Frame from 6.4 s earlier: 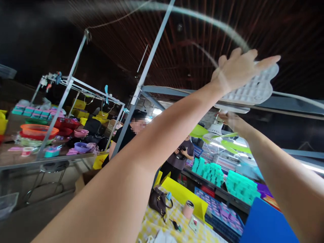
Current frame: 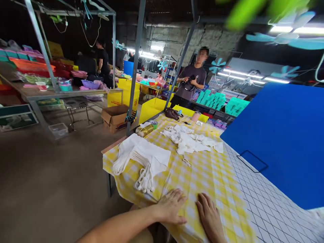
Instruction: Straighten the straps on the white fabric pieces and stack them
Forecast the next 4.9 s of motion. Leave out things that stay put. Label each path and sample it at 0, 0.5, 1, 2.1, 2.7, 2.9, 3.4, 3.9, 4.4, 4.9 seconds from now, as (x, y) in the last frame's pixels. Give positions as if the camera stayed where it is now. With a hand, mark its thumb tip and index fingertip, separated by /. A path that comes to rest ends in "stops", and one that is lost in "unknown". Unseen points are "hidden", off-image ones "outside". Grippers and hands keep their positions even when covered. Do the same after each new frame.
white camisole top with thin straps: (185, 148) (185, 148) (185, 148) (185, 148) (185, 148) (185, 148) (186, 151) (192, 184) (194, 204) (196, 209)
left hand: (189, 225)/(188, 198) (184, 212)/(185, 190) (157, 153)/(158, 148) (172, 165)/(173, 162) (190, 238)/(197, 227) (186, 232)/(190, 211) (186, 215)/(188, 199) (182, 182)/(181, 168) (182, 176)/(178, 179) (186, 194)/(182, 194)
right hand: (198, 202)/(198, 195) (200, 202)/(199, 198) (176, 157)/(174, 157) (189, 186)/(186, 187) (209, 201)/(209, 210) (202, 182)/(200, 185) (191, 168)/(194, 175) (205, 217)/(206, 227) (202, 215)/(212, 225) (209, 212)/(208, 216)

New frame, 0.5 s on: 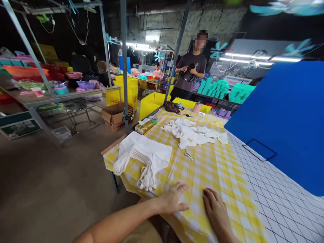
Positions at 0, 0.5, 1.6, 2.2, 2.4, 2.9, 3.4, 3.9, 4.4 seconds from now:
white camisole top with thin straps: (186, 142) (186, 142) (186, 142) (186, 142) (186, 142) (188, 145) (195, 178) (198, 198) (200, 203)
left hand: (187, 207)/(188, 185) (157, 149)/(158, 144) (173, 160)/(174, 157) (194, 233)/(202, 220) (189, 228)/(193, 206) (189, 211)/(191, 194) (185, 177)/(183, 162) (184, 171)/(180, 174) (189, 189)/(185, 190)
right hand: (204, 195)/(203, 190) (178, 151)/(176, 151) (191, 180)/(189, 182) (213, 194)/(214, 203) (205, 175)/(204, 178) (193, 162)/(197, 169) (209, 211)/(211, 221) (207, 209)/(217, 219) (214, 205)/(213, 209)

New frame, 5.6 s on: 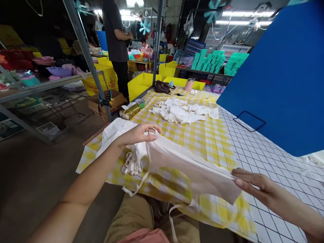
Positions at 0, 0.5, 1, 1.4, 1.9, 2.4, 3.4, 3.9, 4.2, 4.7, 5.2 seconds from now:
white camisole top with thin straps: (190, 169) (222, 190) (209, 170) (193, 163) (194, 157) (191, 155) (193, 155) (194, 157) (194, 157) (196, 156) (198, 156)
left hand: (158, 137)/(160, 134) (166, 133)/(161, 136) (174, 133)/(173, 135) (169, 143)/(168, 139) (171, 137)/(170, 137) (167, 136)/(169, 130) (206, 166)/(205, 151) (222, 194)/(217, 167) (222, 195)/(217, 167) (245, 194)/(240, 174) (261, 200)/(255, 209)

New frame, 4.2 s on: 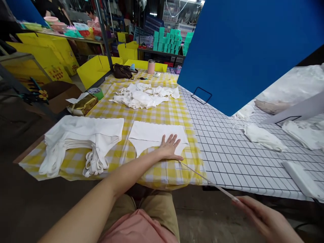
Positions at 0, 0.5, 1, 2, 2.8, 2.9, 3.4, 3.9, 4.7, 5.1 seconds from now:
left hand: (184, 161)/(180, 140) (195, 155)/(193, 140) (204, 155)/(201, 163) (172, 144)/(172, 142) (171, 139)/(172, 140) (171, 139)/(171, 140) (170, 138)/(171, 141) (168, 143)/(170, 143) stops
right hand: (234, 205)/(234, 208) (231, 165)/(230, 168) (203, 154)/(200, 147) (186, 144)/(183, 143) (176, 138)/(172, 140) (176, 138)/(173, 140) (173, 138)/(170, 139) (188, 153)/(183, 150) (179, 170)/(180, 172) (189, 167)/(187, 167)

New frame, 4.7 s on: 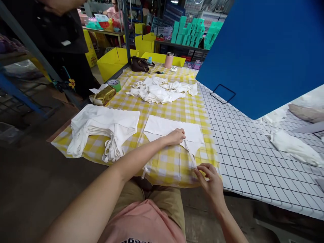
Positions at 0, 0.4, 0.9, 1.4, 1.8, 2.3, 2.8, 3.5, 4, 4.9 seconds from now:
left hand: (180, 139)/(183, 142) (180, 140)/(185, 141) (180, 140)/(185, 140) (159, 147)/(160, 135) (158, 147)/(159, 137) (153, 146)/(159, 137) (154, 148)/(160, 137) (154, 148)/(159, 137) (161, 139)/(165, 134) (159, 143)/(157, 147)
right hand: (195, 169)/(194, 171) (206, 168)/(203, 167) (200, 184)/(200, 177) unknown

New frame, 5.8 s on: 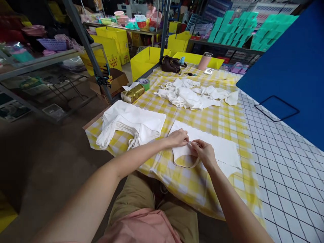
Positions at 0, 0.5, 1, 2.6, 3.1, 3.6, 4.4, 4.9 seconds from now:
white camisole top with thin straps: (207, 147) (207, 147) (207, 147) (201, 147) (207, 139) (206, 149) (201, 160) (210, 183)
left hand: (186, 142)/(187, 143) (187, 142)/(187, 142) (186, 142)/(188, 142) (178, 126)/(176, 122) (182, 114)/(183, 115) (163, 140)/(175, 143) (160, 153)/(168, 155) (166, 135)/(164, 140)

